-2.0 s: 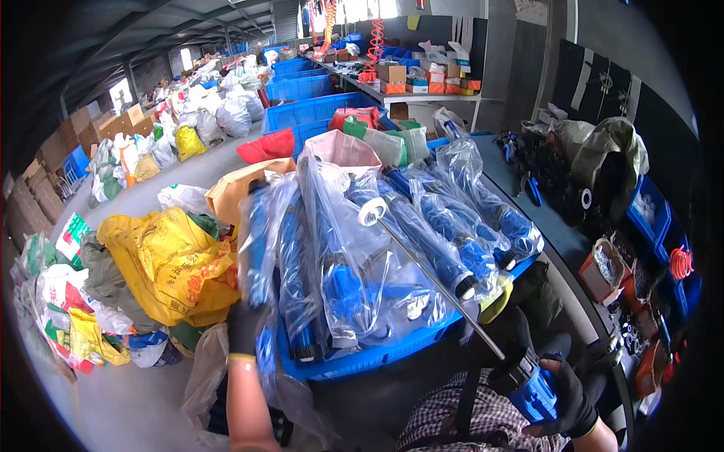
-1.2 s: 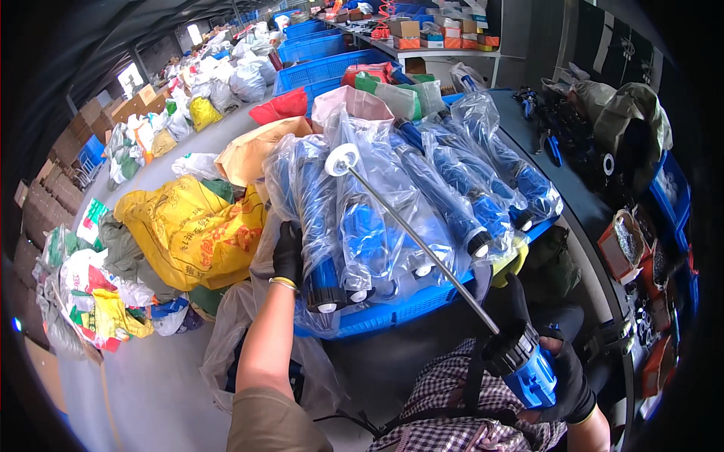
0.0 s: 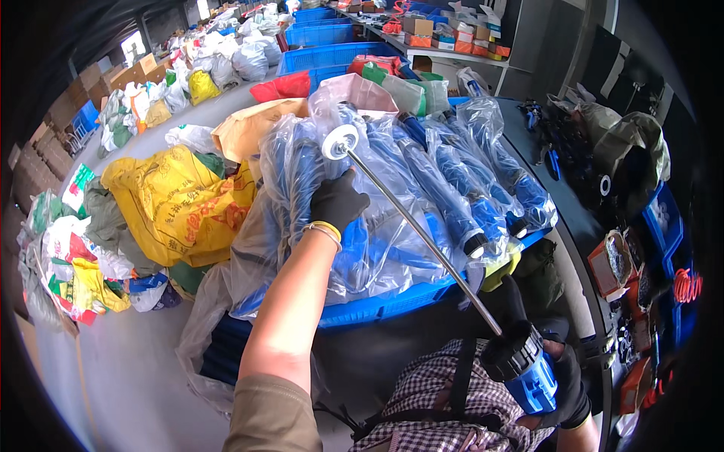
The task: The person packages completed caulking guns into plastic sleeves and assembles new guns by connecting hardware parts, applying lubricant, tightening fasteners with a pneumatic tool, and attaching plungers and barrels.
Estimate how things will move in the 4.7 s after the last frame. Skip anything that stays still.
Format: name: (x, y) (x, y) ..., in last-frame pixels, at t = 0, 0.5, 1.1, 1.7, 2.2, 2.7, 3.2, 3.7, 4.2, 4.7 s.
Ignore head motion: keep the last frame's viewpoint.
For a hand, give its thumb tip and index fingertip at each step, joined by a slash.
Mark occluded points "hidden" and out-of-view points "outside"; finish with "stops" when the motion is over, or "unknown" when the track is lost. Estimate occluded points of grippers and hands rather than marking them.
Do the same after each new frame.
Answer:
blue caulking gun body with plunger rod: (527, 375) (539, 387) (481, 395) (556, 404) (620, 356) (631, 350) (683, 265) (679, 301) (675, 264) (661, 250)
blue metal barrel tube: hidden hidden (228, 334) (321, 54) (672, 208) (688, 269) (641, 362) (623, 373) (599, 359) (596, 341)
left hand: (364, 200)/(351, 173) (204, 337)/(199, 337) (229, 327)/(230, 323) (328, 48)/(358, 48) (655, 308)/(647, 286) (638, 349)/(639, 321) unknown
right hand: (522, 433)/(548, 341) (528, 432)/(554, 350) (481, 437)/(493, 368) (531, 430)/(574, 391) (595, 374)/(638, 346) (635, 363)/(656, 347) (614, 371)/(633, 352) (599, 393)/(607, 372) (500, 445)/(496, 451) (589, 445)/(606, 436)

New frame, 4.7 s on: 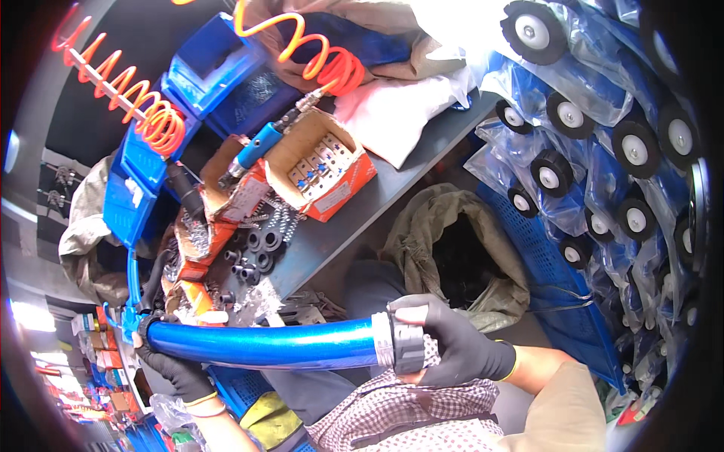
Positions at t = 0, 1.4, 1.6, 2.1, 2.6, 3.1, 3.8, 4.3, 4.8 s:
blue caulking gun body with plunger rod: (131, 321) (111, 345) (100, 364) (83, 406) (286, 425) (295, 420) (307, 416) (303, 420) (394, 100)
blue metal barrel tube: (269, 346) (239, 362) (235, 367) (230, 424) hidden hidden hidden hidden (399, 346)
black ribbed end cap: (407, 342) (365, 384) (360, 373) (364, 386) hidden hidden hidden hidden hidden
left hand: (132, 330)/(149, 317) (110, 349)/(126, 338) (105, 373)/(116, 356) outside/(116, 416) outside/(271, 418) outside/(275, 411) outside/(287, 411) outside/(287, 407) (323, 175)/(322, 159)
right hand: (405, 378)/(397, 320) (371, 411)/(358, 362) (364, 365)/(347, 332) (345, 373)/(337, 377) outside/(337, 445) (374, 448)/(356, 441) (379, 438)/(357, 425) (324, 384)/(343, 381) (357, 334)/(361, 207)

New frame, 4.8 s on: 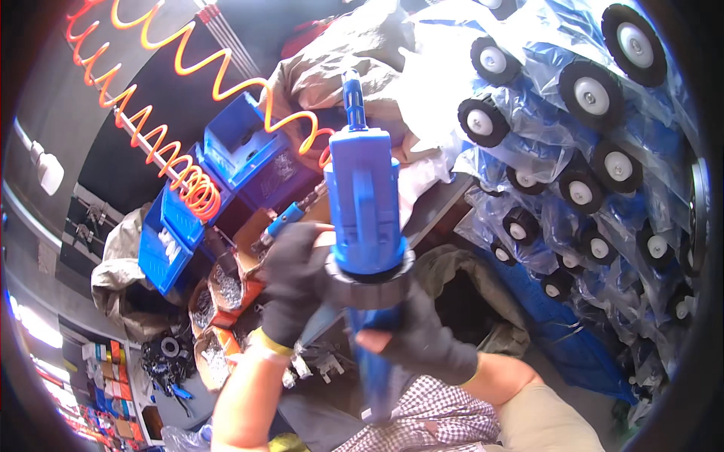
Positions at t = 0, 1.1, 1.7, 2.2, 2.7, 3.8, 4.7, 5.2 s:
blue caulking gun body with plunger rod: (364, 203) (400, 357) (368, 320) (329, 319) (256, 296) (159, 382) (181, 389) (173, 432)
blue metal barrel tube: (376, 362) hidden hidden hidden (396, 414) (273, 446) (298, 432) (275, 445)
clear plastic sleeve: hidden (372, 198) (368, 184) (294, 210) (168, 238) (167, 334) (235, 375) (217, 422)
left hand: (326, 251)/(324, 240) (335, 187)/(337, 180) (313, 170)/(311, 175) (202, 264)/(205, 261) (72, 314)/(47, 300) (212, 426)/(209, 399) outside/(280, 447) outside/(219, 449)
right hand: (346, 351)/(349, 273) (435, 414)/(424, 369) (410, 395)/(416, 342) (379, 393)/(392, 342) (303, 405)/(316, 335) (169, 346)/(156, 334) outside outside

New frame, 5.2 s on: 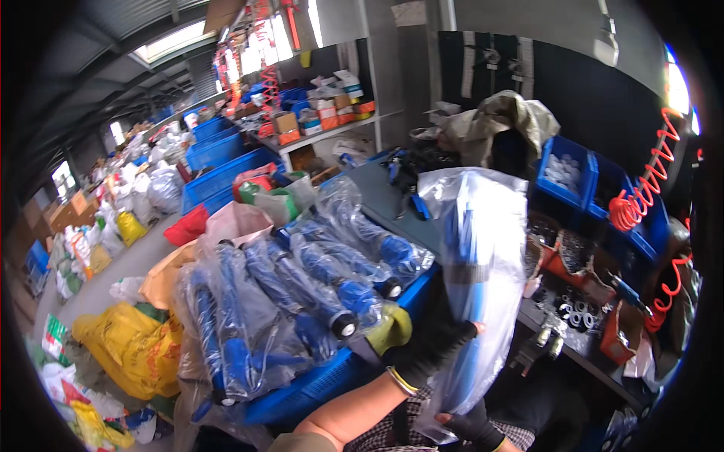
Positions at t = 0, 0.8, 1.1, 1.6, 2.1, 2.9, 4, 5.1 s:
blue caulking gun body with plunger rod: (469, 232) (279, 179) (251, 242) (243, 253) hidden hidden hidden hidden
blue metal barrel tube: (467, 345) (311, 305) (264, 322) (258, 316) (289, 294) hidden hidden hidden
black ribbed end cap: hidden hidden (276, 377) (266, 363) (295, 324) hidden hidden hidden
clear plastic sleeve: (475, 277) (310, 264) (265, 295) (258, 296) (297, 279) hidden hidden hidden
clear plastic sleeve: hidden (453, 342) (448, 365) (438, 362) (345, 191) (392, 258) stops
black gun handle with blue grip: (414, 203) (414, 203) (414, 203) (414, 203) (414, 203) (414, 203) (504, 276) (441, 305)
left hand: (473, 326)/(459, 288) (291, 264)/(297, 267) (251, 277)/(252, 278) (251, 276)/(234, 275) (252, 200)/(246, 192) (407, 201)/(400, 192) (489, 276)/(488, 280) (439, 308)/(431, 295)
right hand: (439, 420)/(449, 384) (466, 372)/(470, 369) (472, 393)/(476, 389) (448, 348)/(443, 336) (412, 264)/(407, 252) (460, 351)/(468, 340) (524, 338)/(527, 312) (535, 282)/(537, 275)

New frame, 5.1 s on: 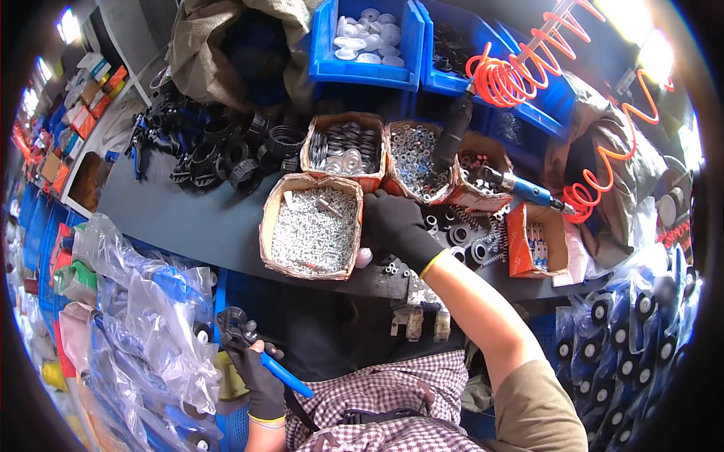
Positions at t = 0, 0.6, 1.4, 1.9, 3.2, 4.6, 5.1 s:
black gun handle with blue grip: (251, 345) (338, 345) (378, 341) (377, 324) (499, 326) (501, 353) (502, 362)
small metal release plate: hidden hidden hidden hidden hidden (512, 340) (507, 372)
left hand: (254, 343)/(237, 324) (310, 344)/(330, 322) (364, 331)/(378, 324) (369, 314)/(372, 301) (503, 370)/(498, 317) (510, 356)/(511, 330) (510, 375)/(511, 351)
right hand: (371, 221)/(370, 208) (379, 336)/(392, 325) (393, 226)/(393, 218) (409, 244)/(412, 231) (530, 256)/(531, 248) (572, 282)/(579, 278) (539, 419)/(532, 402)

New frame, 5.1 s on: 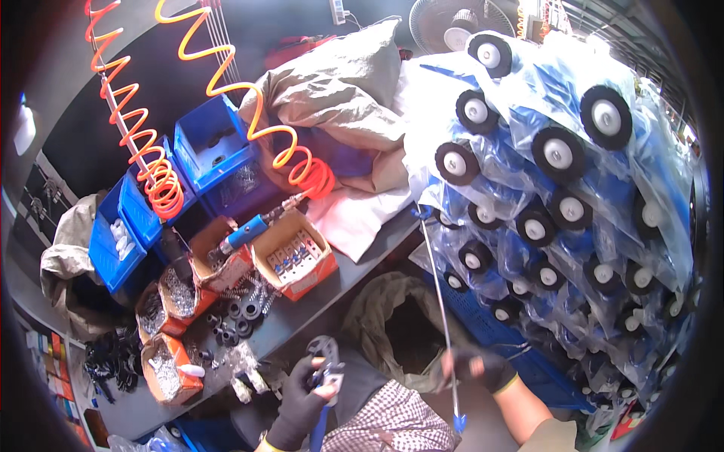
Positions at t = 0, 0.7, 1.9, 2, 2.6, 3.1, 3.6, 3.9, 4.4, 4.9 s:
black gun handle with blue grip: (326, 375) (170, 325) (95, 317) (96, 315) (78, 355) (118, 417) (252, 429) (279, 391) (265, 396) (265, 396)
steel plunger rod: (442, 316) (268, 361) (155, 367) (157, 368) (166, 421) (235, 426) hidden hidden hidden hidden
small metal release plate: (333, 382) (191, 328) hidden hidden hidden hidden hidden hidden hidden hidden
small coil spring: hidden hidden (146, 279) (129, 295) hidden hidden hidden hidden hidden hidden
left hand: (332, 385)/(325, 361) (196, 340)/(175, 322) (144, 344)/(106, 315) (146, 343)/(105, 313) (150, 382)/(103, 354) (183, 434)/(137, 410) (276, 451)/(262, 439) (308, 419)/(305, 415) (278, 444)/(281, 433) (151, 369)/(136, 354)
right hand: (473, 373)/(447, 364) (352, 401)/(321, 381) (154, 281)/(152, 276) (136, 297)/(132, 291) (117, 379)/(105, 348) outside/(248, 440) (309, 420)/(312, 410) (309, 397)/(316, 394) (253, 286)/(255, 280) (251, 393)/(243, 386)

